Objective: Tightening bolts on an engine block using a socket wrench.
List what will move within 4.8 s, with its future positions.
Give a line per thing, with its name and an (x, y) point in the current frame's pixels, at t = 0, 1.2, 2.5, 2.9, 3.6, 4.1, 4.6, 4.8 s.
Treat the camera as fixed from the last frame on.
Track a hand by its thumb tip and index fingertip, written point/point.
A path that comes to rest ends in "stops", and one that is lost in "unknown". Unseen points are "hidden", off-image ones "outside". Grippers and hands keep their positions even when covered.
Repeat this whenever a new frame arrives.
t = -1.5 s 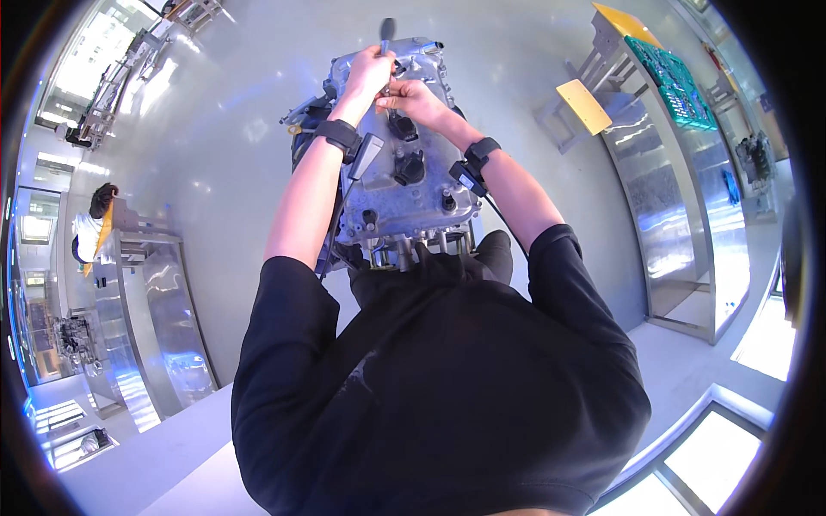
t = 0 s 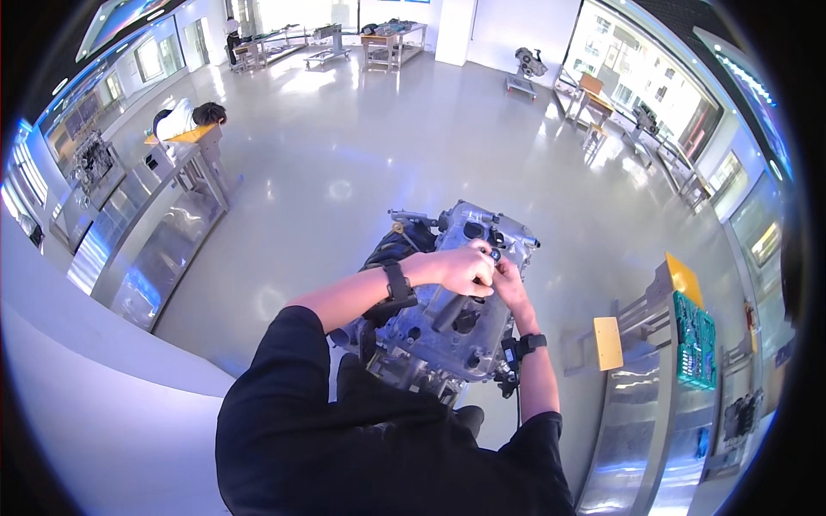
chrome ratchet socket wrench with dark grip: (472, 284) (529, 273) (464, 262) (456, 233) (509, 236) (528, 262) (514, 290) (503, 299)
left hand: (487, 294)/(473, 289) (532, 259)/(517, 260) (467, 269)/(483, 241) (449, 227)/(429, 216) (520, 250)/(505, 223) (534, 260)/(514, 265) (523, 281)/(502, 278) (512, 296)/(500, 288)
right hand: (483, 268)/(481, 258) (488, 267)/(491, 254) (477, 264)/(481, 261) (476, 260)/(487, 270) (474, 247)/(474, 242) (474, 255)/(474, 253) (475, 266)/(474, 264) (473, 269)/(472, 268)

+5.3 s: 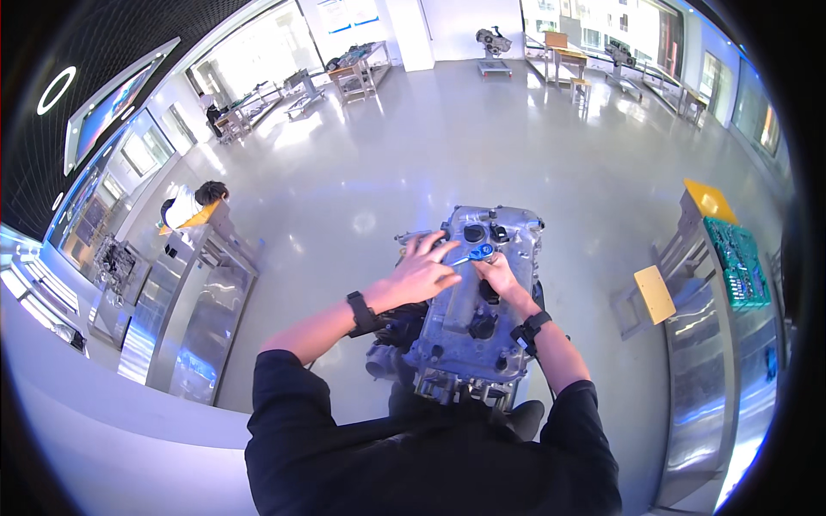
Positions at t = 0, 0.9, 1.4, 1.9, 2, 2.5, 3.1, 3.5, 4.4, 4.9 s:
chrome ratchet socket wrench with dark grip: (454, 263) (518, 230) (533, 266) (500, 288) (490, 298) (451, 239) (528, 243) (531, 278) (488, 288) (528, 234)
left hand: (455, 279)/(448, 275) (515, 241)/(512, 232) (547, 262)/(517, 269) (511, 301)/(500, 298) (496, 301)/(490, 297) (444, 248)/(438, 249) (535, 249)/(526, 240) (541, 272)/(528, 270) (488, 329)/(500, 315) (537, 238)/(534, 227)

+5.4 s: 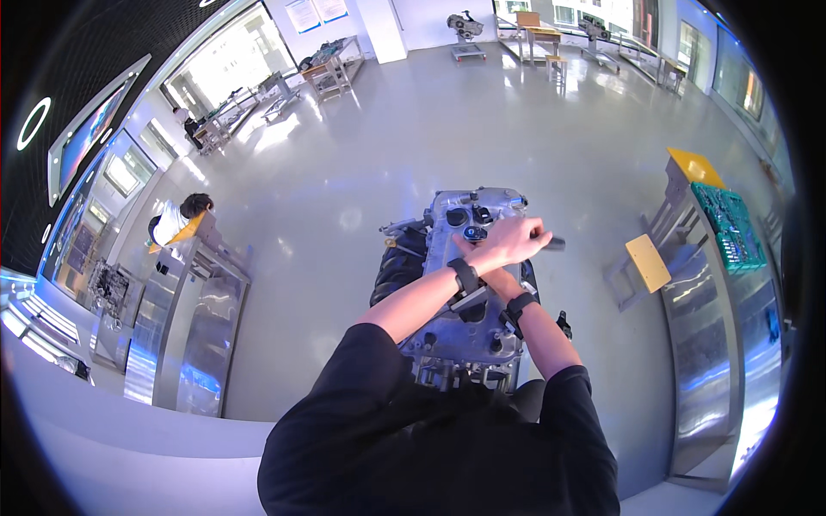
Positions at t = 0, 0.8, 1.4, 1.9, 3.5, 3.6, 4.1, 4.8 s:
chrome ratchet socket wrench with dark grip: (516, 239) (432, 237) (509, 227) (460, 276) (503, 255) (498, 261) (476, 263) (436, 221)
left hand: (544, 237)/(531, 233) (422, 255)/(411, 263) (551, 226)/(537, 228) (482, 328)/(472, 321) (533, 272)/(527, 263) (528, 278)/(518, 274) (476, 295)/(473, 284) (430, 197)/(417, 214)
right hand: (456, 257)/(459, 248) (457, 245)/(455, 252) (456, 244)/(452, 247) (449, 250)/(446, 254) (459, 268)/(454, 259) (459, 267)/(454, 258) (460, 255)/(454, 249) (456, 237)/(457, 241)

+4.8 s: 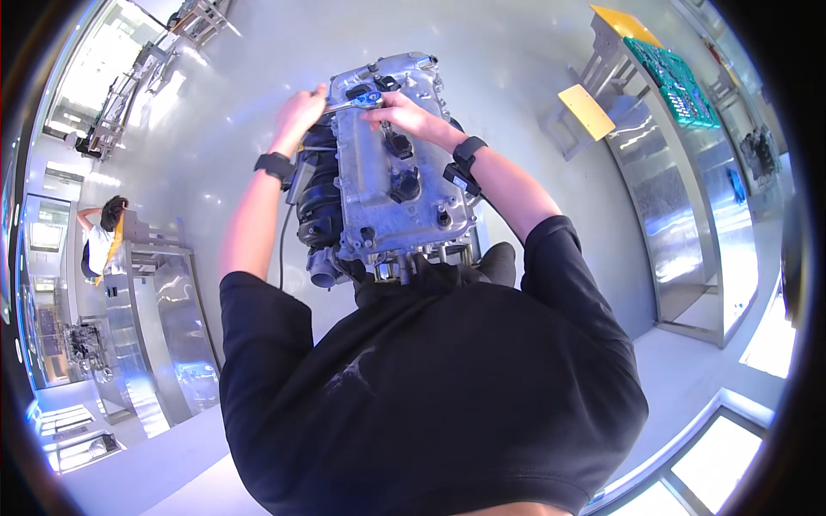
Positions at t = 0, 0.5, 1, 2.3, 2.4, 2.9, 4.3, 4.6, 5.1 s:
chrome ratchet socket wrench with dark grip: (336, 107) (345, 92) (387, 74) (356, 152) (341, 127) (389, 79) (376, 150) (338, 119) (344, 120)
left hand: (322, 84)/(315, 108) (365, 69)/(329, 62) (396, 91)/(385, 82) (369, 134)/(355, 121) (357, 130)/(345, 130) (390, 87)/(386, 95) (379, 113)/(364, 113) (376, 104)/(356, 112) (395, 96)/(377, 105)
right hand: (362, 115)/(366, 120) (357, 118)/(352, 114) (366, 123)/(359, 114) (378, 126)/(381, 119) (376, 124)/(377, 116) (396, 125)/(387, 105) (380, 126)/(379, 115) (376, 125)/(387, 114) (374, 118)/(369, 113)

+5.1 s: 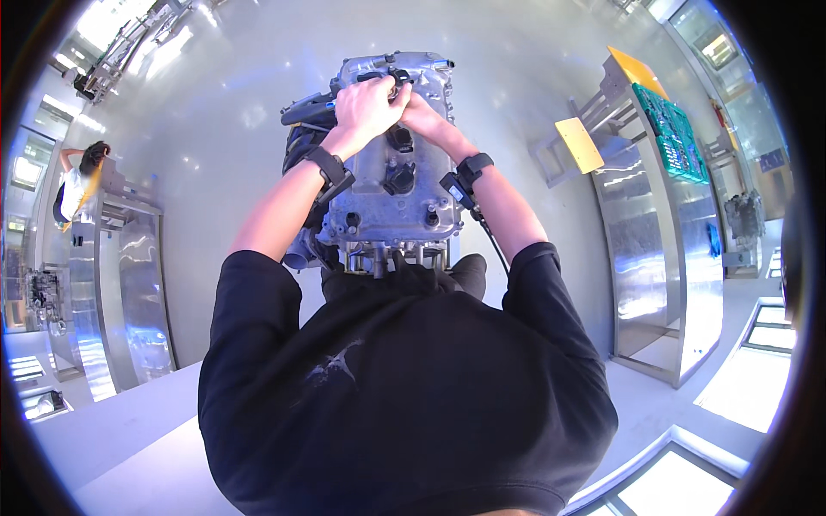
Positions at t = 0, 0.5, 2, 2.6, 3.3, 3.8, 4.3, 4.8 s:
chrome ratchet socket wrench with dark grip: (351, 102) (352, 79) (350, 112) (358, 115) (371, 123) (354, 108) (354, 110) (374, 130)
left hand: (409, 89)/(388, 94) (405, 94)/(394, 89) (348, 120)/(337, 119) (347, 127)/(344, 119) (371, 132)/(358, 137) (345, 113)/(339, 112) (353, 123)/(343, 119) (365, 139)/(360, 134)
right hand: (381, 107)/(377, 100) (383, 106)/(380, 113) (378, 103)/(384, 117) (382, 107)/(391, 118) (375, 93)/(388, 108) (377, 92)/(386, 104) (370, 91)/(372, 100) (386, 86)/(383, 95)

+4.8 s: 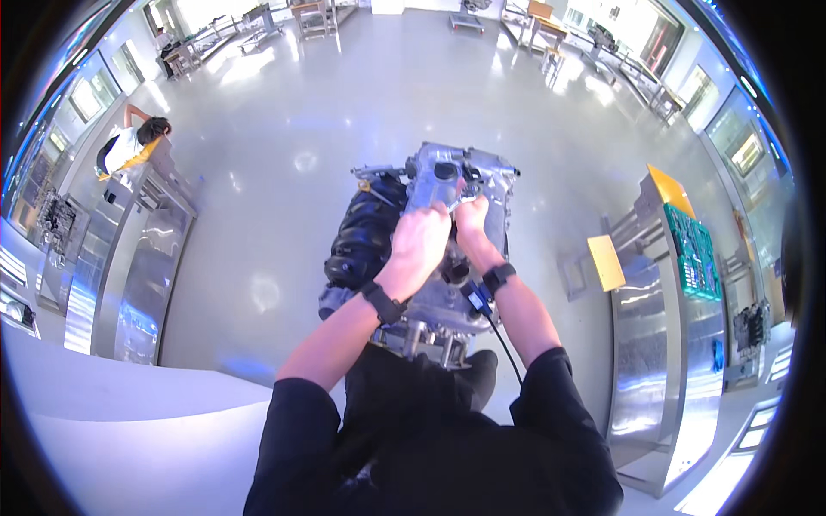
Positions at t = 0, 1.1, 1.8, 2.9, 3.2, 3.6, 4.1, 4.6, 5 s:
chrome ratchet socket wrench with dark grip: (441, 218) (447, 217) (413, 191) (422, 221) (410, 232) (425, 239) (424, 250) stops
left hand: (435, 225)/(432, 219) (452, 228)/(438, 222) (408, 188)/(404, 185) (419, 226)/(407, 217) (408, 242)/(396, 239) (423, 247)/(410, 245) (419, 255)/(408, 252) stops
right hand: (459, 180)/(454, 187) (458, 180)/(454, 195) (438, 187)/(438, 192) (474, 249)/(470, 235) (470, 260)/(467, 250) (466, 256)/(478, 252) stops

